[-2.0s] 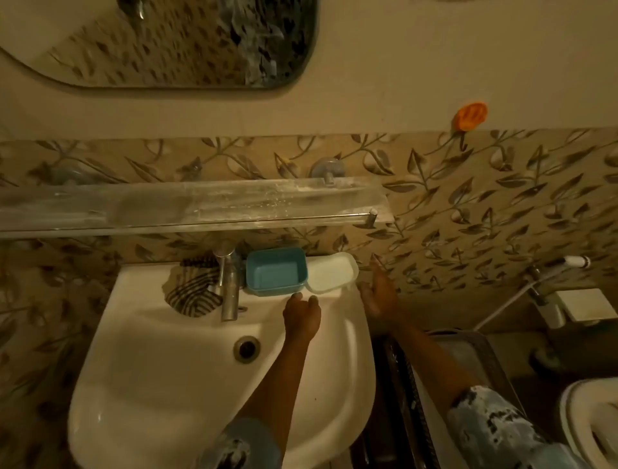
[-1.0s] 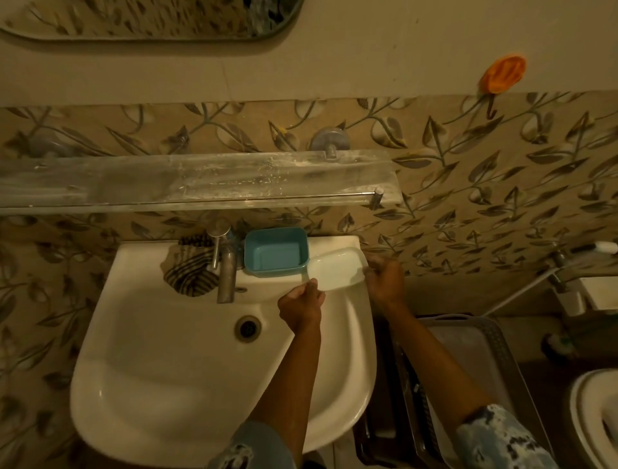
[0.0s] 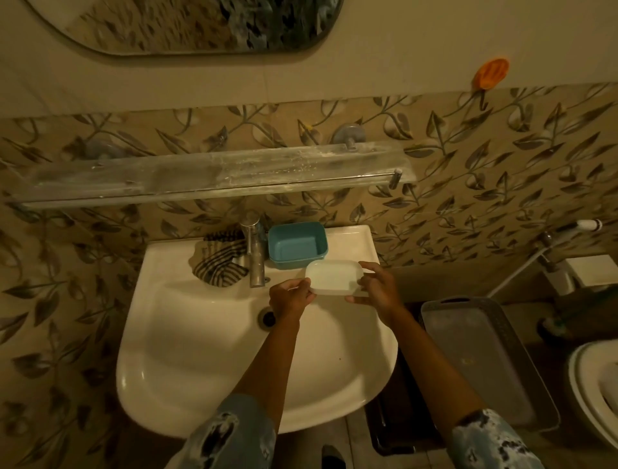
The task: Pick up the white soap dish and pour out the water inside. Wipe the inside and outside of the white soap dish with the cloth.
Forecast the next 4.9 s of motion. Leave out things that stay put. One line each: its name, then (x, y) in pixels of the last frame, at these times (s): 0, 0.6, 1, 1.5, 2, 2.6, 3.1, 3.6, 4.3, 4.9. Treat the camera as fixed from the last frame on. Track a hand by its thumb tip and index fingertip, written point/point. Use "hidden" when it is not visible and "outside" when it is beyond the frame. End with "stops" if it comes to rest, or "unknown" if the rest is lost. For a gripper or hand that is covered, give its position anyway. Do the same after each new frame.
white soap dish: (334, 278) (327, 303) (310, 312) (314, 306) (312, 285) (301, 284) (301, 291) (307, 309) (312, 308) (286, 331)
striped cloth: (220, 259) (220, 259) (220, 259) (220, 259) (220, 259) (220, 259) (220, 259) (220, 259) (226, 249) (240, 327)
left hand: (311, 283)/(306, 283) (300, 311)/(297, 308) (281, 320)/(281, 315) (243, 349)/(241, 344) (228, 346)/(226, 338) (229, 341)/(232, 334) (233, 335)/(236, 329) (216, 297)/(208, 280) (218, 275)/(222, 248) (242, 311)/(243, 310)
right hand: (359, 282)/(356, 266) (347, 289)/(340, 289) (333, 299)/(322, 295) (338, 295)/(330, 286) (332, 283)/(324, 264) (316, 299)/(310, 277) (308, 304)/(304, 286) (329, 304)/(326, 295) (308, 325)/(322, 299) (300, 337)/(277, 324)

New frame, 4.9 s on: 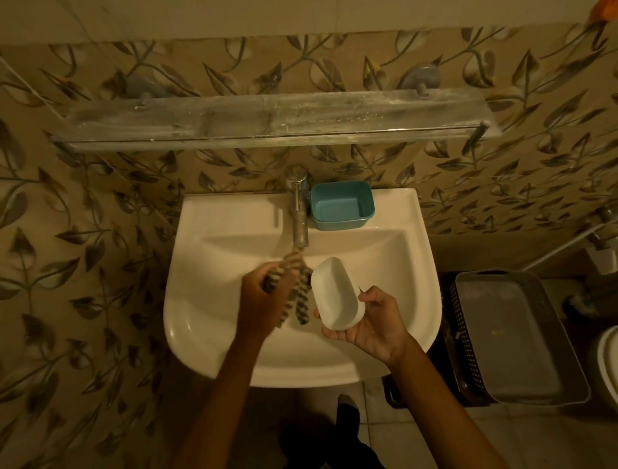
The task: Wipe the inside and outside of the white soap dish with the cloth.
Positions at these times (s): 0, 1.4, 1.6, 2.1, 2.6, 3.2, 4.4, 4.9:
white soap dish: (337, 293) (348, 300) (347, 292) (354, 300) (356, 309) (376, 307) (366, 311) (365, 302)
striped cloth: (291, 285) (343, 328) (337, 332) (338, 308) (357, 314) (355, 298) (353, 305) (316, 300)
left hand: (293, 269)/(294, 269) (350, 318)/(355, 326) (340, 297)/(352, 306) (340, 285)/(348, 282) (347, 327)/(359, 312) (337, 316)/(363, 296) (355, 288)/(357, 290) (305, 281)/(311, 283)
right hand: (353, 299)/(325, 285) (356, 276)/(340, 276) (354, 275)/(343, 262) (358, 277)/(344, 268) (355, 281)/(334, 300) (373, 278)/(353, 289) (370, 283)/(349, 290) (362, 280)/(345, 285)

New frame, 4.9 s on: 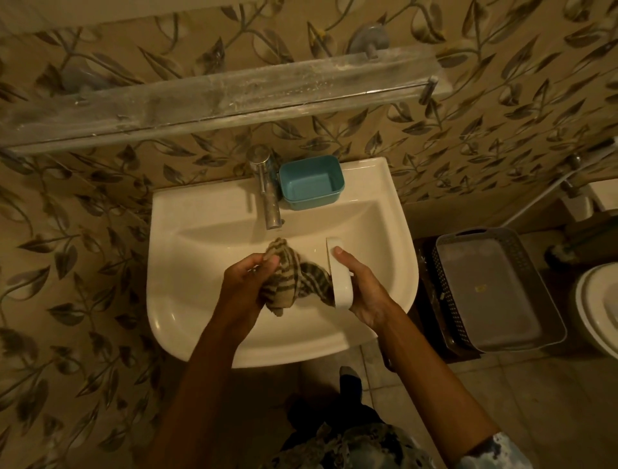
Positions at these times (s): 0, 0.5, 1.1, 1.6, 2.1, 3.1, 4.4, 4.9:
white soap dish: (339, 274) (325, 264) (318, 278) (318, 283) (320, 268) (331, 285) (320, 301) (332, 300)
striped cloth: (291, 278) (316, 290) (291, 264) (290, 264) (294, 283) (298, 291) (283, 281) (298, 283)
left hand: (276, 260)/(284, 262) (323, 286)/(304, 260) (287, 247)/(289, 243) (289, 252)/(287, 249) (290, 265)/(273, 253) (299, 266)/(302, 260) (293, 249)/(311, 247) (292, 258)/(307, 249)
right hand: (333, 252)/(320, 260) (325, 243)/(325, 246) (319, 253)/(314, 244) (318, 258)/(309, 262) (327, 256)/(324, 260) (319, 241)/(324, 251) (303, 283)/(304, 267) (313, 279)/(321, 270)

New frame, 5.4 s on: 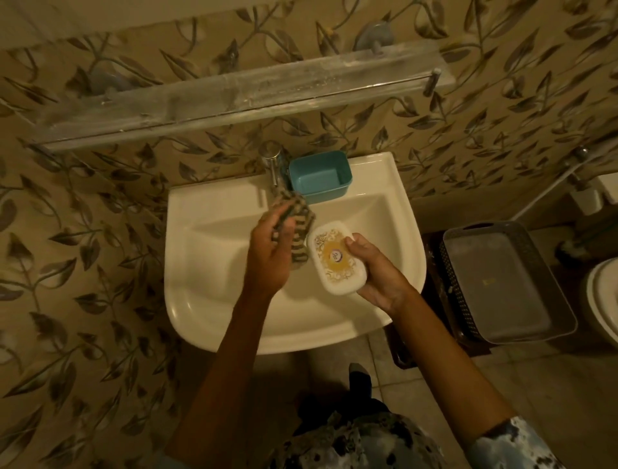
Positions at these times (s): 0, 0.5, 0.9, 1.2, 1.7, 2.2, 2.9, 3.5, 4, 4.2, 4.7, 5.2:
white soap dish: (337, 257) (345, 251) (351, 245) (344, 253) (333, 264) (340, 262) (350, 259) (345, 265) (296, 213) (266, 180) (174, 80) (183, 73)
striped cloth: (295, 225) (343, 238) (326, 225) (338, 231) (317, 238) (323, 243) (238, 242) (242, 184) stops
left hand: (290, 217)/(294, 203) (359, 260)/(365, 236) (328, 252)/(330, 229) (352, 259)/(361, 240) (312, 240)/(313, 228) (339, 264)/(351, 249) (227, 225)/(229, 220) (274, 202)/(262, 179) (281, 205)/(272, 174) (253, 185)/(233, 145) (141, 97)/(108, 62) (164, 95)/(126, 51)
right hand: (341, 241)/(329, 236) (347, 244)/(329, 246) (360, 221)/(336, 221) (349, 237)/(324, 242) (341, 247)/(327, 238) (333, 247)/(314, 250) (358, 243)/(340, 237) (350, 251)/(333, 249) (284, 217)/(293, 183) (257, 203)/(260, 144) (205, 101)/(213, 28) (211, 97)/(211, 46)

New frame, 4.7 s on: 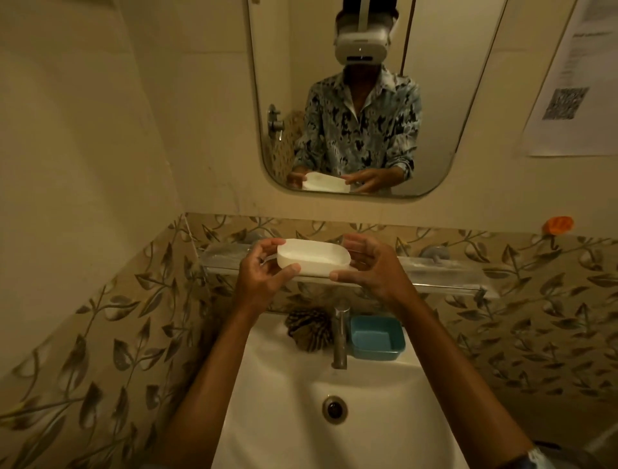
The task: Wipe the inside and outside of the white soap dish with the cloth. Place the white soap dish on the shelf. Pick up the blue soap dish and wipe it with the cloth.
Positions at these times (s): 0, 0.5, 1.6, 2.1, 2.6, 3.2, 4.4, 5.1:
striped cloth: (310, 329) (310, 329) (310, 329) (310, 329) (321, 326) (315, 339) (399, 387) (404, 383)
blue soap dish: (376, 337) (376, 337) (376, 337) (376, 337) (391, 363) (400, 404) (403, 451) (400, 447)
left hand: (299, 267)/(285, 244) (296, 260)/(283, 231) (295, 272)/(287, 243) (285, 347)/(285, 328) (329, 347)/(318, 314) (320, 352)/(305, 340) (403, 392)/(399, 376) (405, 381)/(405, 374)
right hand: (331, 276)/(344, 237) (324, 268)/(332, 239) (393, 296)/(397, 287) (389, 363)/(394, 338) (401, 370)/(400, 366) (411, 400)/(401, 391) (419, 397)/(394, 394) (416, 396)/(389, 405)

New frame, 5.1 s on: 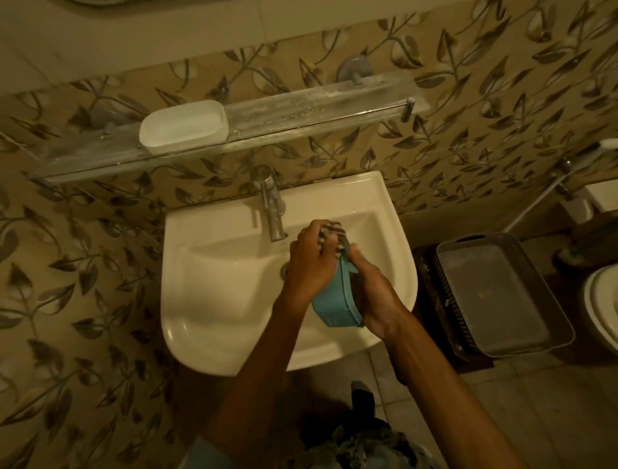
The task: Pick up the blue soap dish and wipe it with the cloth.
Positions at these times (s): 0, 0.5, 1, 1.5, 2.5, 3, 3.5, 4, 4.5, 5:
striped cloth: (330, 238) (284, 251) (323, 251) (324, 250) (312, 254) (306, 255) (320, 226) (362, 248) (334, 230) (333, 233)
blue soap dish: (338, 292) (349, 270) (352, 280) (354, 271) (307, 225) (352, 266) (365, 248) (325, 232) (375, 259) (378, 265)
left hand: (333, 235)/(335, 227) (279, 240)/(277, 223) (317, 251)/(316, 233) (334, 261)/(331, 233) unknown
right hand: (345, 246)/(324, 261) (381, 230)/(363, 256) (387, 237)/(369, 270) (380, 236)/(360, 262) (364, 206)/(353, 245) (368, 222)/(357, 245) (409, 198)/(395, 235) (414, 198)/(395, 231) (417, 204)/(403, 243) (417, 208)/(402, 247)

